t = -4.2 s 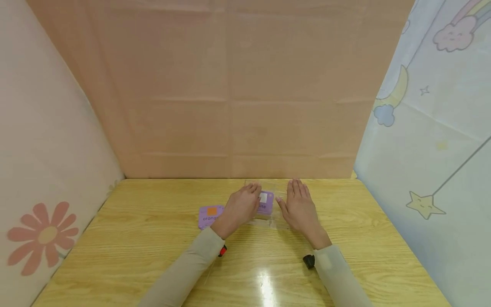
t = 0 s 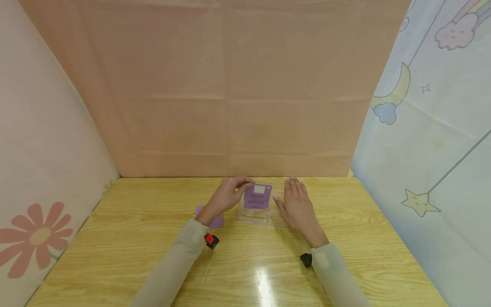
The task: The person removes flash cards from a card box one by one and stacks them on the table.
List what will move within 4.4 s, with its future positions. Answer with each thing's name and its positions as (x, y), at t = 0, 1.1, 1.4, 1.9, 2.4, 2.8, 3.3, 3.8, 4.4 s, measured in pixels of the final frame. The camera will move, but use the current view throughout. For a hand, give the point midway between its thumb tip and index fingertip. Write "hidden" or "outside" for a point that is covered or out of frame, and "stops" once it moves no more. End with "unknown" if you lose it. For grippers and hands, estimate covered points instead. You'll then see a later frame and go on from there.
purple flash card with a white square: (259, 193) (245, 183) (237, 187) (229, 190) (220, 194) (216, 197) (211, 199) (210, 204) (208, 202)
left hand: (256, 186) (241, 175) (233, 178) (225, 183) (216, 185) (211, 188) (206, 191) (205, 195) (203, 194)

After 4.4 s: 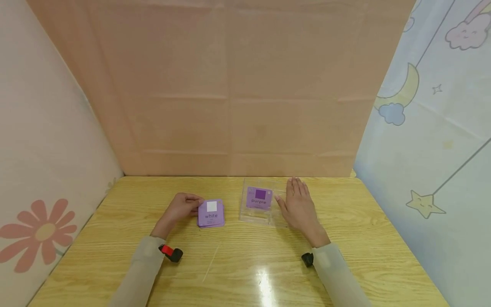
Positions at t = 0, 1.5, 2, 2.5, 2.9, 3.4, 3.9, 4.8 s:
left hand: (204, 203) (202, 205) (204, 202) (213, 201) (220, 199) (228, 192) (236, 184) (252, 191)

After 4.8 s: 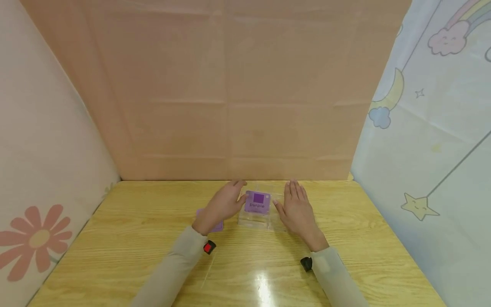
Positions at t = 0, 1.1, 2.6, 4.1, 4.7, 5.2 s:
left hand: (250, 192) (259, 198) (261, 201) (259, 203) stops

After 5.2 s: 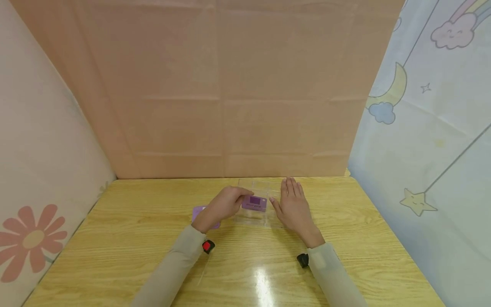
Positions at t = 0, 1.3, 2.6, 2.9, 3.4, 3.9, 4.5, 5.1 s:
purple flash card with a dark purple square: (254, 203) (251, 197) (224, 206) (218, 208) (210, 212) (206, 213) stops
left hand: (253, 197) (249, 191) (219, 198) (213, 200) (206, 203) (202, 204) stops

